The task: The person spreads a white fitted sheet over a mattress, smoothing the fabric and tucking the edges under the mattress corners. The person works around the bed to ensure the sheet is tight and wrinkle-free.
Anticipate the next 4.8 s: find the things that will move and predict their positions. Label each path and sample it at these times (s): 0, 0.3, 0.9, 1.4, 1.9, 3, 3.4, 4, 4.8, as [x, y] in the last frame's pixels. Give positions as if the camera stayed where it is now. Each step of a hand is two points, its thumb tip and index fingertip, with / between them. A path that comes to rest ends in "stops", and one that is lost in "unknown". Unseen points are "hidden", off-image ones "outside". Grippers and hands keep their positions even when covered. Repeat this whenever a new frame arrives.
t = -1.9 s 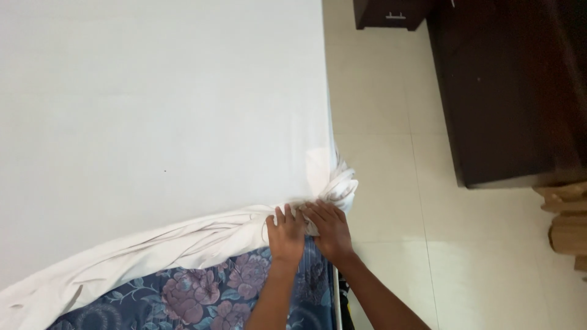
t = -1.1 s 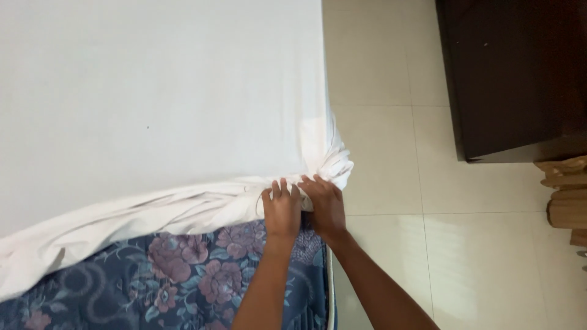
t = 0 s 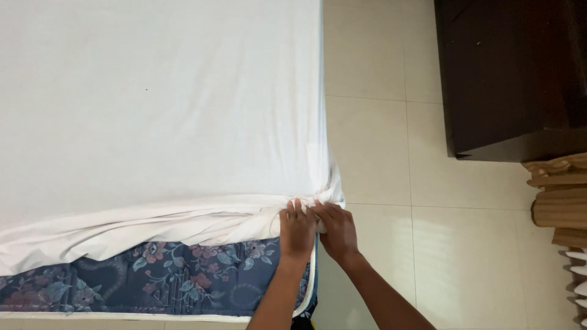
white bed sheet: [160, 117] [163, 119] [158, 124] [121, 105] [113, 101] [125, 103] [120, 110] [123, 116] [127, 121]
left hand: [307, 220]/[304, 209] [305, 221]/[304, 209] [303, 231]/[309, 202] [206, 206]/[188, 156] [190, 194]/[179, 151] [196, 192]/[185, 154] [190, 183]/[181, 153] [202, 189]/[188, 160] [194, 185]/[185, 158]
right hand: [322, 226]/[313, 209] [319, 228]/[311, 209] [310, 236]/[316, 199] [253, 195]/[232, 155] [217, 169]/[211, 136] [221, 164]/[209, 140] [215, 166]/[211, 141] [216, 166]/[214, 145] [225, 170]/[215, 146]

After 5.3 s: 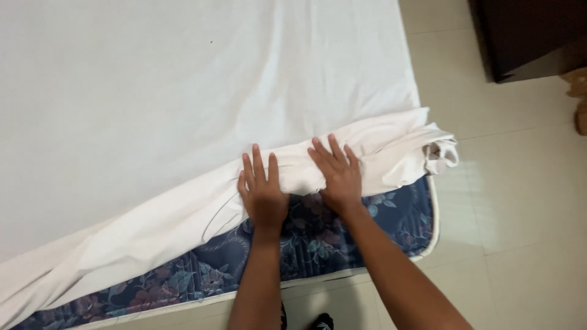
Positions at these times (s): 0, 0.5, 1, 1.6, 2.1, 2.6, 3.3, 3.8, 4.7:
white bed sheet: [193, 115] [179, 122] [177, 130] [172, 138] [172, 156] [155, 156] [120, 144] [101, 121] [2, 97]
left hand: [282, 182]/[272, 154] [294, 220]/[297, 206] [308, 267]/[309, 244] [230, 251]/[235, 220] [241, 239]/[227, 217] [232, 252]/[230, 220] [226, 242]/[225, 208] [224, 220]/[221, 190] [189, 190]/[194, 186]
right hand: [327, 176]/[309, 149] [338, 242]/[336, 204] [321, 252]/[310, 219] [320, 247]/[308, 214] [301, 238]/[304, 211] [304, 233]/[306, 208] [307, 225]/[305, 201] [300, 214]/[299, 190] [236, 193]/[220, 157]

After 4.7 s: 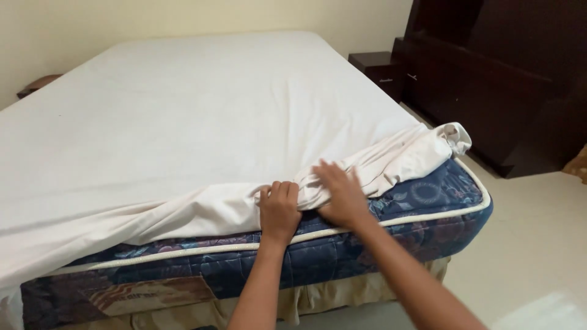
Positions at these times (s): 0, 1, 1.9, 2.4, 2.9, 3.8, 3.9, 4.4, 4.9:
white bed sheet: [211, 128] [195, 141] [171, 144] [172, 149] [170, 151] [171, 151] [168, 152] [163, 164] [167, 168]
left hand: [291, 199]/[296, 191] [258, 224]/[263, 211] [218, 211]/[221, 204] [213, 236]/[217, 224] [211, 235]/[215, 219] [203, 222]/[208, 210] [202, 228]/[207, 214] [204, 254]/[210, 233] [209, 245]/[212, 220]
right hand: [324, 203]/[312, 167] [301, 204]/[297, 190] [265, 223]/[251, 201] [260, 227]/[250, 204] [246, 229]/[218, 205] [226, 223]/[222, 184] [230, 215]/[221, 184] [234, 215]/[217, 193] [243, 197]/[242, 179]

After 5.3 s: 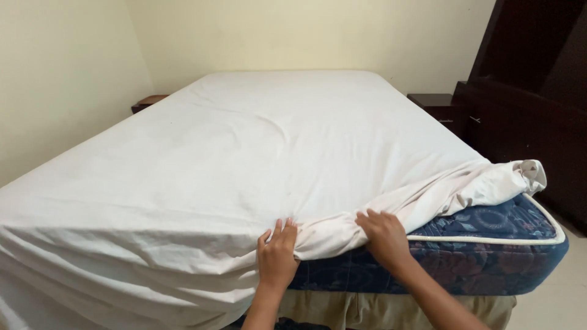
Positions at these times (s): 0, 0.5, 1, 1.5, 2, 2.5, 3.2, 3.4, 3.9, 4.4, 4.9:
white bed sheet: [259, 170] [266, 162] [283, 153] [288, 152] [286, 150] [285, 149] [284, 152] [285, 151] stops
left hand: [286, 247]/[294, 225] [366, 268]/[358, 209] [359, 241]/[365, 214] [377, 203]/[377, 184] [380, 206]/[388, 195] [381, 212]/[391, 198] [387, 242]/[392, 239] [374, 236]/[383, 223] [378, 243]/[382, 220] stops
right hand: [367, 233]/[358, 219] [371, 230]/[361, 213] [415, 222]/[405, 186] [402, 221]/[410, 185] [407, 193]/[393, 166] [412, 213]/[403, 201] [412, 227]/[409, 206] [411, 228]/[407, 206] [395, 232]/[382, 203] [429, 260]/[413, 237] [417, 255]/[402, 233]

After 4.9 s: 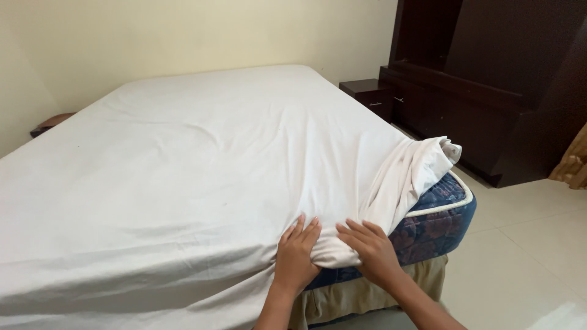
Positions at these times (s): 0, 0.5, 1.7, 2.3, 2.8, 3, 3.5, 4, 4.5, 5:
white bed sheet: [204, 170] [203, 169] [208, 171] [206, 171] [203, 173] [202, 174] [209, 169] [209, 169] [210, 171] [217, 170]
left hand: [318, 253]/[319, 224] [314, 253]/[320, 225] [277, 276]/[282, 252] [247, 278]/[243, 240] [246, 275]/[248, 246] [241, 285]/[249, 254] [243, 274]/[250, 256] [201, 251]/[212, 233] [204, 278]/[209, 253] [233, 310]/[224, 272]
right hand: [357, 252]/[339, 234] [347, 268]/[335, 231] [325, 249]/[319, 220] [302, 254]/[275, 231] [302, 258]/[276, 243] [298, 263]/[274, 235] [265, 251]/[246, 237] [277, 258]/[248, 241] [273, 260]/[247, 236] [250, 268]/[214, 242]

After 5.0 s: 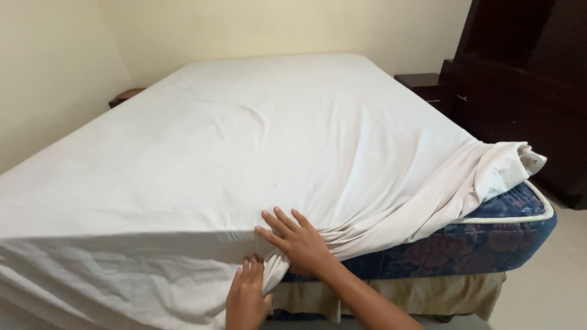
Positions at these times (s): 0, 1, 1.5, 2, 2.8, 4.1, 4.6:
white bed sheet: [264, 158] [254, 162] [257, 164] [265, 165] [269, 152] [294, 142] [312, 139]
left hand: [266, 293]/[261, 256] [251, 245]/[245, 222] [252, 248]/[247, 224] [260, 249]/[254, 224] [362, 208]/[351, 189] [437, 245]/[423, 194] [447, 247]/[428, 196]
right hand: [287, 257]/[256, 226] [298, 280]/[284, 271] [294, 234]/[295, 203] [335, 235]/[334, 214] [368, 202]/[363, 189] [437, 205]/[432, 190] [460, 214]/[465, 193]

